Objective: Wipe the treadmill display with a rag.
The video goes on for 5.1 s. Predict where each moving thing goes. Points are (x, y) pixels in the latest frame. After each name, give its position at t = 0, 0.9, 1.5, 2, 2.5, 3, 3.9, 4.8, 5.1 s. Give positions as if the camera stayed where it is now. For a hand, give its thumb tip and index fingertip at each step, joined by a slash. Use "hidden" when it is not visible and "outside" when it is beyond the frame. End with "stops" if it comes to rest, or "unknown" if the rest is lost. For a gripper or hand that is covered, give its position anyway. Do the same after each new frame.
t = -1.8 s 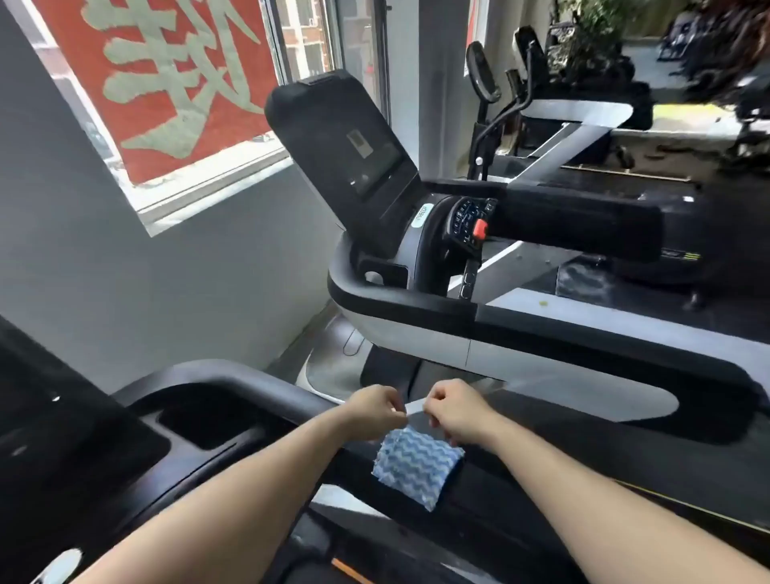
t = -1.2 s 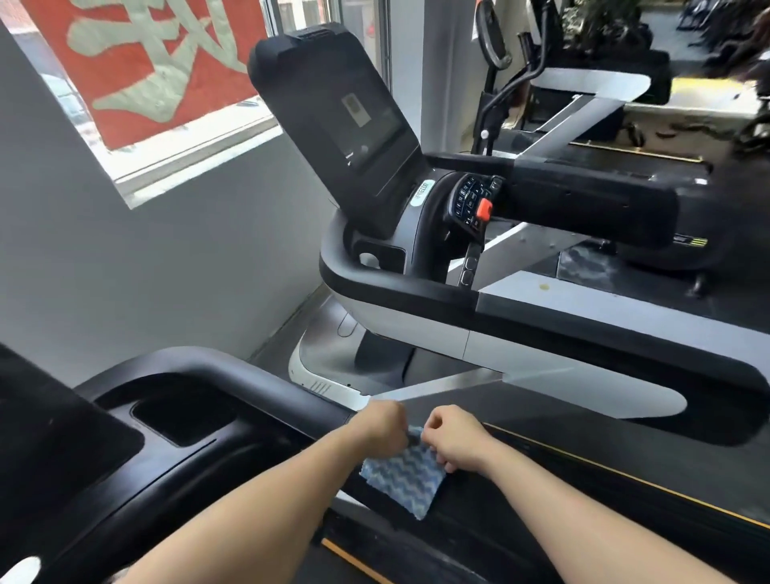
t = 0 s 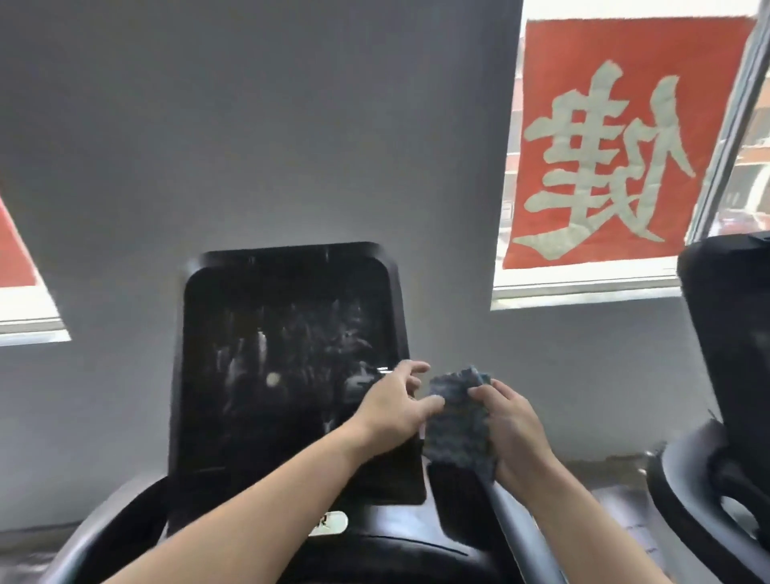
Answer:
blue patterned rag: (458, 419) (319, 321) (356, 286) (348, 283) (350, 282) (348, 289) (359, 301) stops
left hand: (444, 403)/(431, 372) (311, 320)/(318, 302) (281, 320)/(282, 297) (284, 324)/(285, 293) stops
right hand: (472, 395)/(460, 392) (325, 337)/(325, 315) (375, 311)/(366, 292) (369, 306)/(358, 288) (370, 314)/(363, 290) (371, 320)/(363, 296) (374, 336)/(368, 304) (373, 341)/(366, 315) (375, 337)/(369, 310)

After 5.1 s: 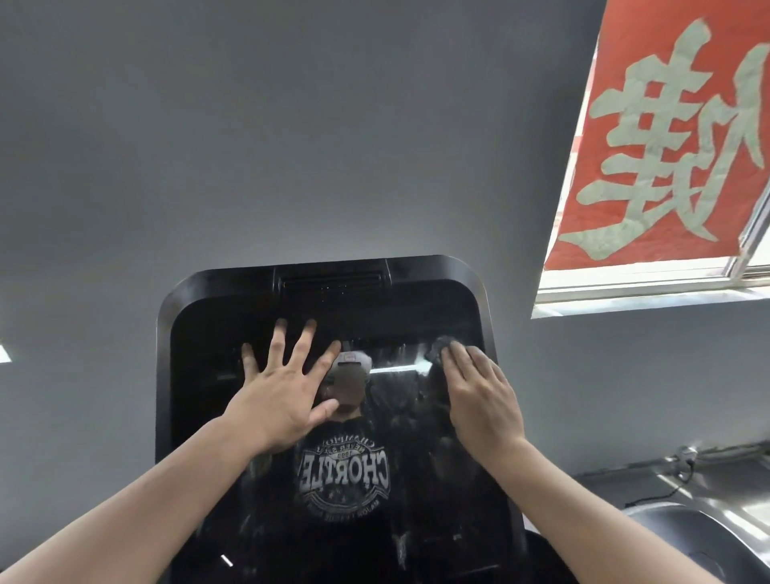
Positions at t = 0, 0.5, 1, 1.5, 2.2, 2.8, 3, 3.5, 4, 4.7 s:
blue patterned rag: (443, 350) (448, 355) (442, 369) (437, 384) (458, 393) (447, 417) (451, 419) (458, 422) (473, 419) (458, 452)
left hand: (340, 398)/(335, 337) (340, 398)/(335, 337) (340, 400)/(335, 338) (340, 401)/(335, 338) (356, 417)/(334, 342) (354, 448)/(333, 356) stops
right hand: (468, 402)/(455, 359) (475, 414)/(458, 364) (476, 431)/(463, 378) (472, 450)/(457, 398) (487, 469)/(472, 415) (478, 480)/(459, 428) (473, 491)/(459, 433) (481, 499)/(467, 441) (495, 503)/(481, 438) (497, 517)/(471, 459)

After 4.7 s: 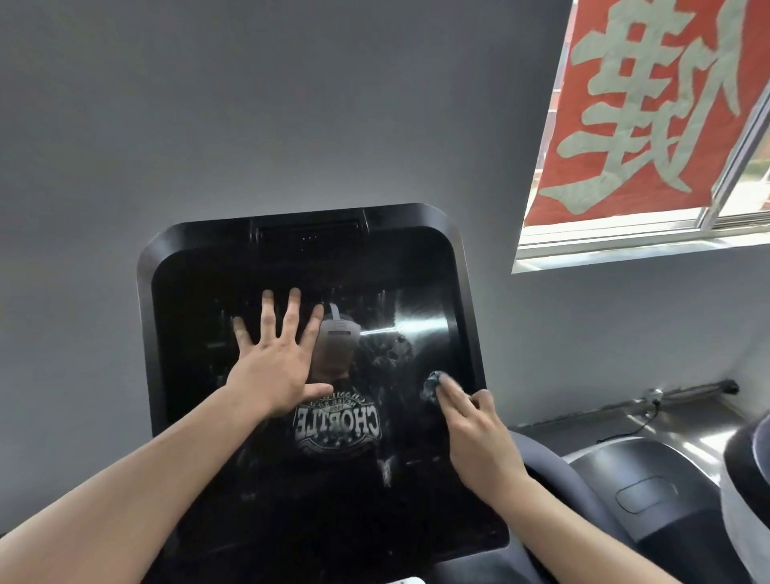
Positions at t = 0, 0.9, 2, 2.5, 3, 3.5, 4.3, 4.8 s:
blue patterned rag: (436, 387) (455, 394) (449, 419) (444, 438) (432, 462) (440, 456) (435, 461) (420, 461)
left hand: (339, 385)/(315, 301) (322, 458)/(301, 370) (322, 458)/(300, 371) (322, 460)/(299, 372) (320, 462)/(300, 372) (323, 457)/(300, 370) (328, 450)/(306, 366) (326, 451)/(306, 366)
right hand: (470, 439)/(448, 392) (479, 451)/(465, 403) (470, 466)/(458, 427) (476, 491)/(459, 449) (474, 513)/(449, 469) (472, 513)/(453, 460) (453, 495)/(433, 460) (449, 499)/(426, 465)

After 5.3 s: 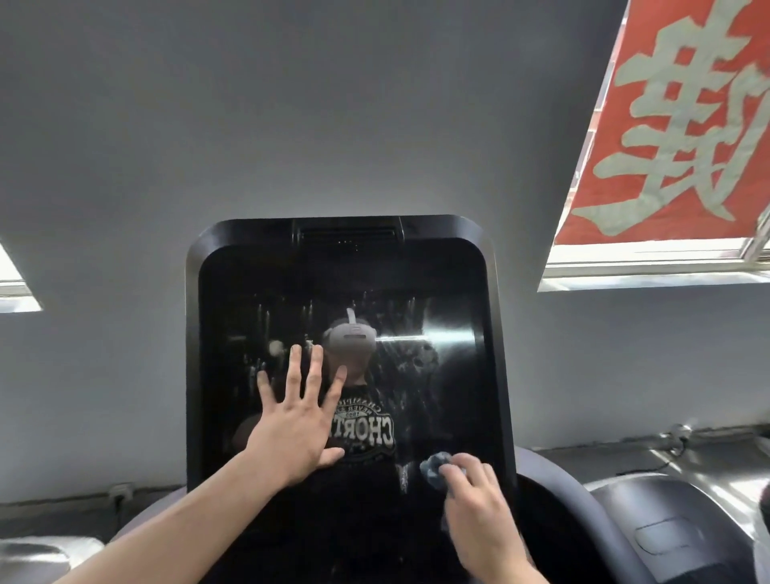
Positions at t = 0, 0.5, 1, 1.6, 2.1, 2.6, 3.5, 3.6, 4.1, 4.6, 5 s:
blue patterned rag: (439, 472) (425, 414) (375, 400) (410, 380) (432, 324) (427, 275) (420, 268) (387, 282) (395, 289) (381, 311) (404, 292)
left hand: (349, 448)/(334, 364) (399, 403)/(391, 360) (362, 361)/(374, 332) (422, 398)/(417, 352) (401, 379)/(412, 334) (328, 383)/(326, 311) stops
right hand: (459, 506)/(442, 480) (435, 399)/(427, 380) (415, 394)/(422, 338) (417, 374)/(407, 358) (442, 328)/(439, 310) (435, 310)/(432, 281) (438, 294)/(421, 267) (420, 303)/(401, 279) (431, 313)/(410, 288) (414, 331)/(396, 309) (431, 322)/(414, 298)

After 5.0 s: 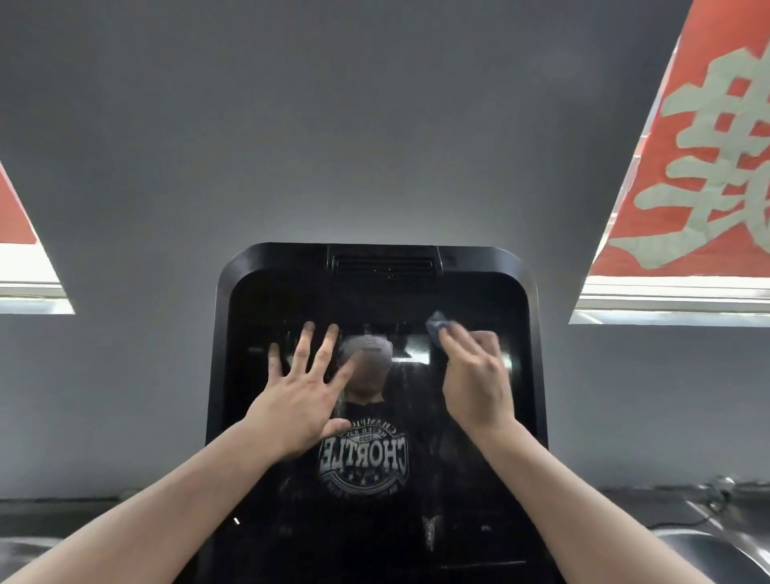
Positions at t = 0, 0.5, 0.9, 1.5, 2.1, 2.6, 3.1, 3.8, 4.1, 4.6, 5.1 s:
blue patterned rag: (439, 328) (448, 345) (421, 380) (443, 375) (432, 393) (448, 393) (433, 428) (448, 431) (436, 451) (466, 441) (434, 477)
right hand: (467, 362)/(450, 334) (474, 386)/(458, 353) (452, 409)/(436, 382) (469, 408)/(460, 380) (457, 428)/(445, 400) (478, 426)/(464, 397) (461, 459)/(441, 429) (468, 480)/(449, 439) (449, 509)/(428, 463) (487, 488)/(470, 445) (464, 513)/(440, 482)

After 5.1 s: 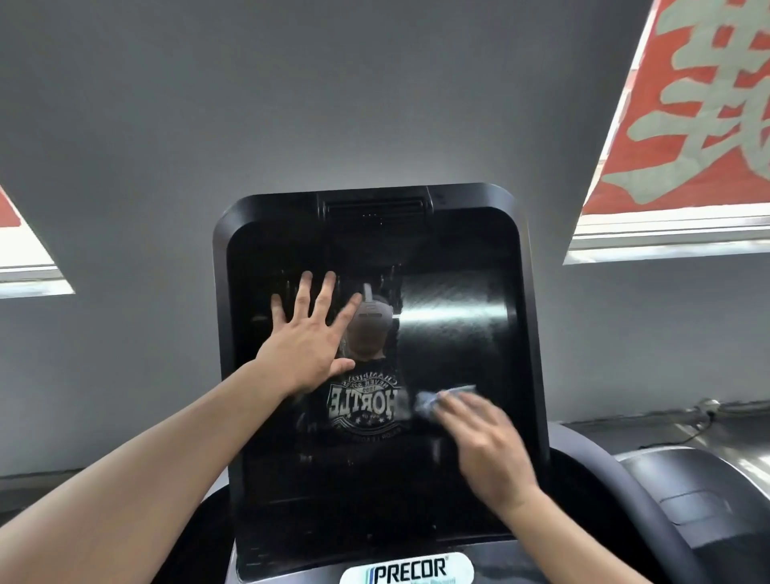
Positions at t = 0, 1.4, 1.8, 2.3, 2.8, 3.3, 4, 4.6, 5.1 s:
blue patterned rag: (437, 402) (424, 447) (448, 430) (425, 451) (445, 448) (454, 457) (429, 236) (382, 248) (363, 289)
left hand: (356, 359)/(354, 289) (354, 410)/(355, 329) stops
right hand: (466, 429)/(442, 406) (444, 479)/(423, 453) (471, 456)/(452, 432) (446, 488)/(423, 457) (471, 475)/(445, 453) (475, 470)/(454, 457) (437, 260)/(433, 236) (412, 263)/(391, 248) (390, 304)/(372, 295)

